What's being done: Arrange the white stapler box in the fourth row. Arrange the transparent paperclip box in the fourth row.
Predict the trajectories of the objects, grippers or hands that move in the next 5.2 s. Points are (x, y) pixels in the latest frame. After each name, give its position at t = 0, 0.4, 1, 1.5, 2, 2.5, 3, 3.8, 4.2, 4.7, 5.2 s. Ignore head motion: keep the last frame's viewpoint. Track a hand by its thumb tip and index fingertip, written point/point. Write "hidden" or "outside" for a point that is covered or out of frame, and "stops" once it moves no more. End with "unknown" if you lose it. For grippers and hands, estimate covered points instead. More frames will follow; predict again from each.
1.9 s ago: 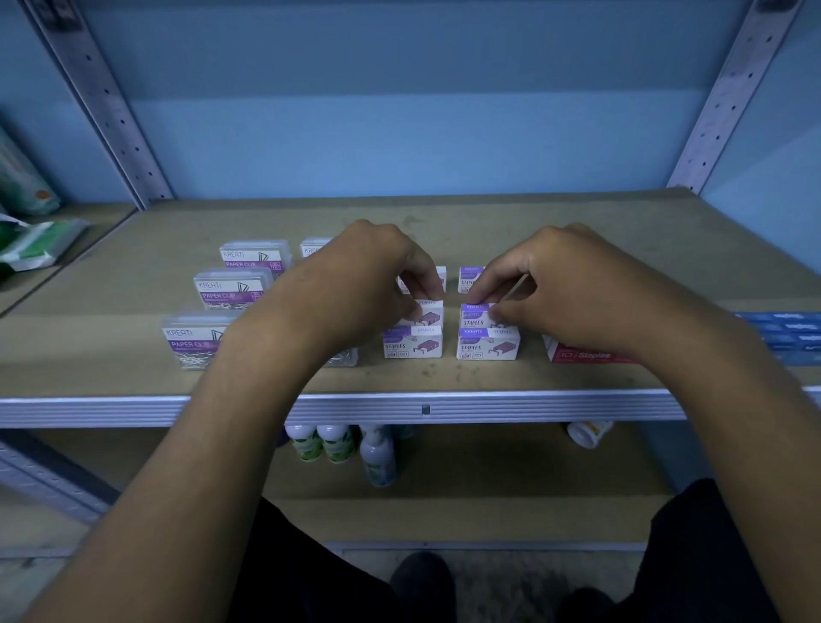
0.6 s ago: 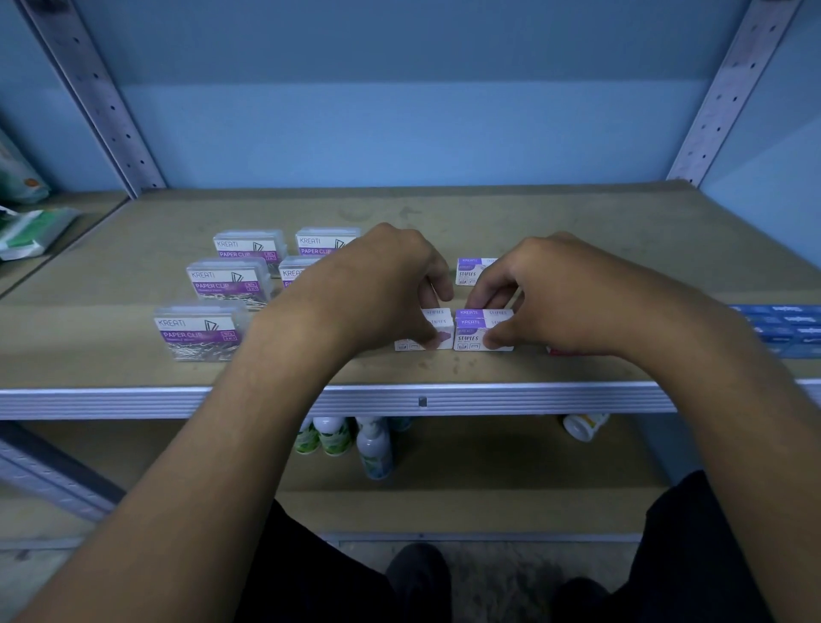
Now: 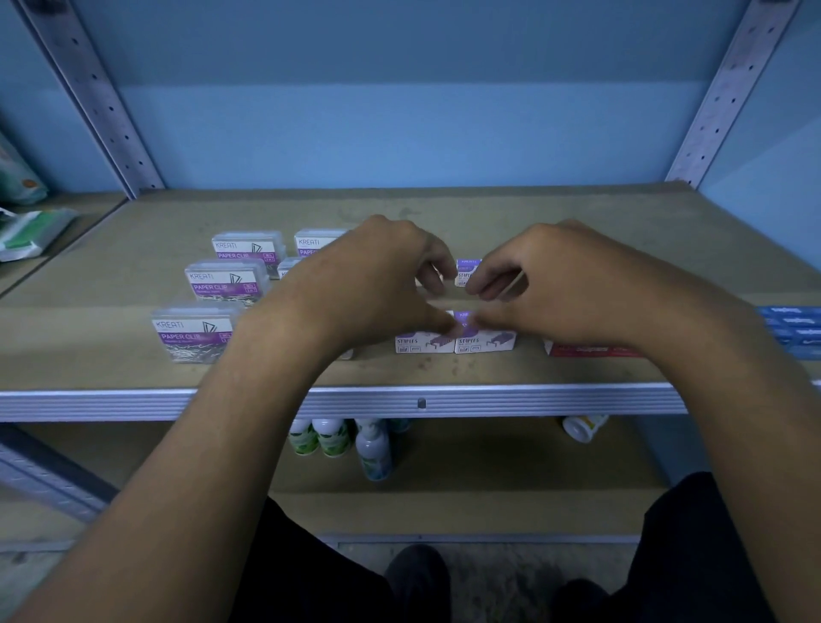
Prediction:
white and purple staples box: (429, 271) (429, 271) (427, 274) (424, 273) (430, 295) (433, 307) (434, 306) (433, 305) (422, 307) stops
white and purple staples box: (473, 271) (473, 271) (478, 274) (474, 274) (479, 294) (479, 307) (482, 305) (478, 305) (468, 307) hidden hidden
left hand: (467, 329)/(460, 278) (438, 265)/(443, 237) (417, 261)/(442, 257) (411, 256)/(441, 253) (425, 280)/(450, 276) (426, 287)/(456, 294) (448, 344)/(446, 308) (451, 329)/(447, 289) (369, 255)/(364, 244) (254, 242)/(267, 244) (235, 272)/(252, 249)
right hand: (467, 315)/(466, 292) (477, 266)/(462, 238) (486, 269)/(457, 266) (482, 266)/(454, 263) (483, 284)/(456, 284) (489, 289)/(453, 304) (468, 346)/(462, 308) (455, 334)/(443, 288) (415, 273)/(397, 250) (340, 267)/(313, 229) (322, 273)/(290, 246)

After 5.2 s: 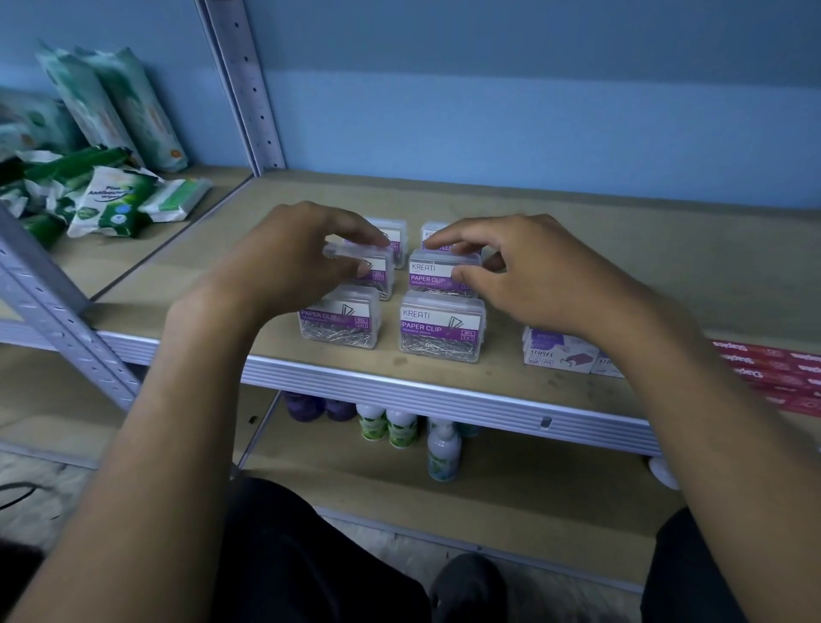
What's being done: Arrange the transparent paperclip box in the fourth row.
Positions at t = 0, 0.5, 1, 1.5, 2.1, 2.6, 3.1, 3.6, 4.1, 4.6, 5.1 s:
clear paper clip box: (340, 317) (340, 317) (340, 317) (340, 317) (353, 316) stops
clear paper clip box: (359, 270) (357, 269) (357, 287) (358, 293) (358, 285) (364, 284) stops
clear paper clip box: (443, 274) (443, 274) (447, 287) stops
clear paper clip box: (381, 240) (381, 240) (381, 240) (381, 240) (381, 240) (381, 240) (381, 240) (375, 244) (372, 238) (371, 263) (374, 263)
clear paper clip box: (449, 236) (449, 236) (449, 236) (449, 236) (449, 236) (449, 236) (449, 236) (452, 249) (446, 244) (446, 266) (448, 271)
left hand: (369, 259)/(387, 237) (356, 251)/(388, 235) (357, 268)/(387, 252) (389, 284)/(388, 255) (368, 325)/(387, 259) (395, 326)/(401, 257) (377, 225)/(375, 191) (367, 234)/(382, 220) (359, 223)/(380, 210) (360, 247)/(383, 235) (365, 245)/(388, 241)
right hand: (454, 269)/(426, 239) (455, 267)/(424, 243) (461, 283)/(425, 264) (438, 288)/(427, 264) (440, 343)/(426, 270) (430, 321)/(427, 258) (457, 242)/(451, 197) (458, 250)/(438, 222) (466, 235)/(444, 216) (466, 252)/(437, 240) (458, 257)/(436, 255)

